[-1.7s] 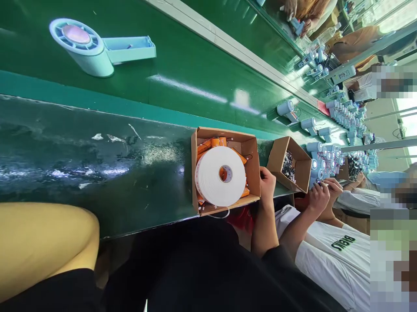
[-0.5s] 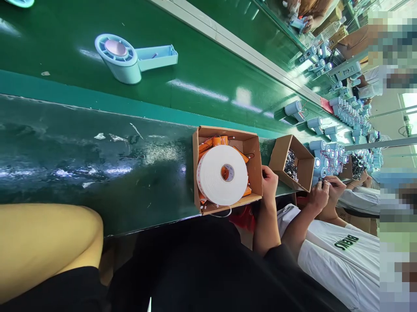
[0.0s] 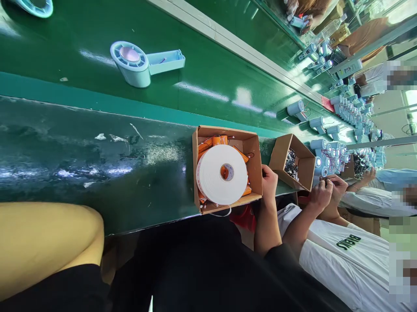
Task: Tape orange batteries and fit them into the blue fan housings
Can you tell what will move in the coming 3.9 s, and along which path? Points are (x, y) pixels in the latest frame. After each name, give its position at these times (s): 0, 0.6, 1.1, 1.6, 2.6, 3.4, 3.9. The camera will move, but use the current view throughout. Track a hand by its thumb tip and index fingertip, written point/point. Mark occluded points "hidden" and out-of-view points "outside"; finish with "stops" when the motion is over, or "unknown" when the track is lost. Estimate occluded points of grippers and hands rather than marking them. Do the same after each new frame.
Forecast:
white tape roll: (222, 175) (208, 162) (183, 170) (180, 176) (175, 181) (185, 191) (215, 163)
orange battery: hidden hidden hidden hidden (260, 207) (288, 216) (328, 191)
right hand: (254, 167)/(252, 169) (258, 167)/(250, 169) (239, 273)/(226, 240) (243, 153)/(241, 152) (258, 228)/(266, 193) (288, 226)/(273, 199) (319, 197)/(334, 174)

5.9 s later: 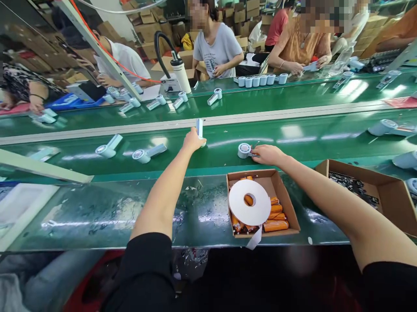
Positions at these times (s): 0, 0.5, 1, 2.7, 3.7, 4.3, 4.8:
white tape roll: (250, 202) (250, 202) (250, 202) (224, 199) (220, 205) (223, 207) (224, 209)
light blue fan housing: (246, 151) (250, 151) (254, 150) (282, 152) stops
light blue fan housing: (199, 129) (167, 153) (185, 172) (188, 201) stops
light blue fan housing: (147, 154) (145, 155) (174, 169) (181, 189) stops
orange battery: hidden hidden hidden hidden hidden (278, 188) (274, 210)
left hand: (206, 142)/(198, 131) (173, 161)/(169, 155) (183, 177)/(184, 172) (228, 232)/(220, 209) (215, 227)/(223, 215) (218, 227)/(227, 215) (216, 229)/(232, 219)
right hand: (254, 158)/(252, 157) (256, 158)/(255, 156) (262, 155)/(260, 156) unknown

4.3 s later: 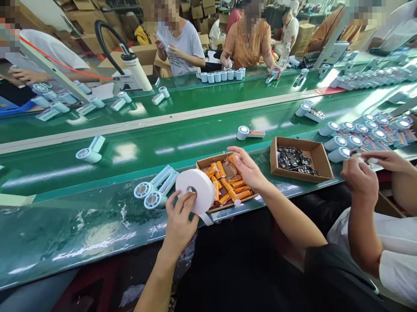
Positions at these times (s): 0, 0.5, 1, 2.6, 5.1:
white tape roll: (195, 191) (195, 192) (196, 193) (158, 238) (156, 231)
orange battery: (233, 159) (229, 176) (225, 184) (204, 267) hidden
left hand: (191, 208)/(197, 194) (189, 210)/(201, 195) (183, 209)/(196, 198) (173, 273)/(155, 267) (162, 256)/(160, 244)
right hand: (233, 158)/(227, 149) (224, 179)/(217, 168) (221, 187)/(210, 174) (206, 293)/(198, 267) unknown

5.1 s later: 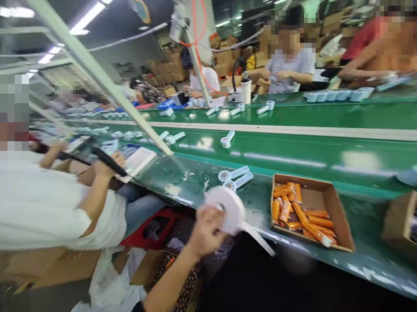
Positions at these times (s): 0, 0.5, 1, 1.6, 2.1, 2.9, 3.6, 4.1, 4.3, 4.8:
white tape roll: (225, 210) (196, 188) stops
light blue fan housing: (232, 174) (238, 173) (265, 162) (283, 156) (286, 154) (277, 180) (276, 251) (278, 255) (276, 265) (281, 273)
orange battery: hidden (400, 251) (326, 186) (290, 154) (293, 159) (292, 183) (278, 254) (280, 258) (278, 264) (285, 272)
left hand: (227, 232)/(230, 222) (240, 189)/(239, 183) (255, 166)/(263, 166) (282, 151)/(282, 152) (261, 161)/(261, 156) (279, 192)/(283, 179) (262, 260)/(266, 262) (263, 261)/(268, 262) (263, 270)/(265, 273) (261, 279)/(262, 280)

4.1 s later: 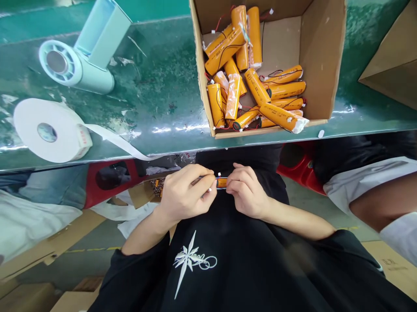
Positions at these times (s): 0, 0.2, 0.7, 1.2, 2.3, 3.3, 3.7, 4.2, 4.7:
white tape roll: (51, 131) (51, 131) (51, 131) (51, 131) (75, 100) (145, 97) (197, 123) (200, 133) (223, 145)
light blue fan housing: (218, 183) (220, 186) (226, 191) (298, 97) hidden hidden hidden hidden hidden
orange battery: (222, 183) (221, 186) (228, 193) hidden hidden hidden hidden hidden hidden
orange battery: hidden hidden hidden hidden hidden hidden (293, 79) (308, 110) (313, 124)
left hand: (210, 180)/(213, 181) (213, 183)/(215, 185) (214, 187)/(215, 189) (137, 173)/(102, 148) (136, 141)/(80, 112) (157, 141)/(177, 123) (195, 149)/(212, 146) (194, 153)/(213, 147) (201, 161)/(236, 160)
right hand: (232, 185)/(226, 193) (227, 195)/(225, 196) (226, 198)/(228, 188) (307, 118)/(289, 129) (227, 127)/(214, 123) unknown

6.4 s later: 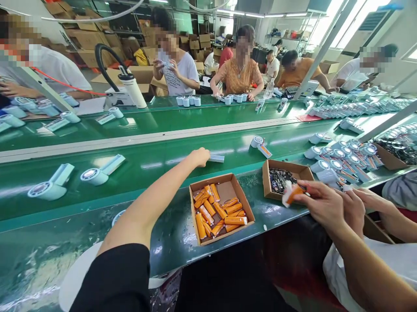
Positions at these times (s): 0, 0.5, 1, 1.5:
light blue fan housing: (212, 158) (214, 158) (220, 157) (223, 157)
orange battery: (294, 193) (224, 154) (226, 158) (228, 157)
left hand: (209, 167)/(209, 163) (215, 157)/(215, 158) (218, 154)/(218, 156) (220, 151)/(220, 152)
right hand: (289, 193)/(293, 183) (221, 154)/(222, 150) (225, 160)/(224, 156) (228, 159)/(225, 155)

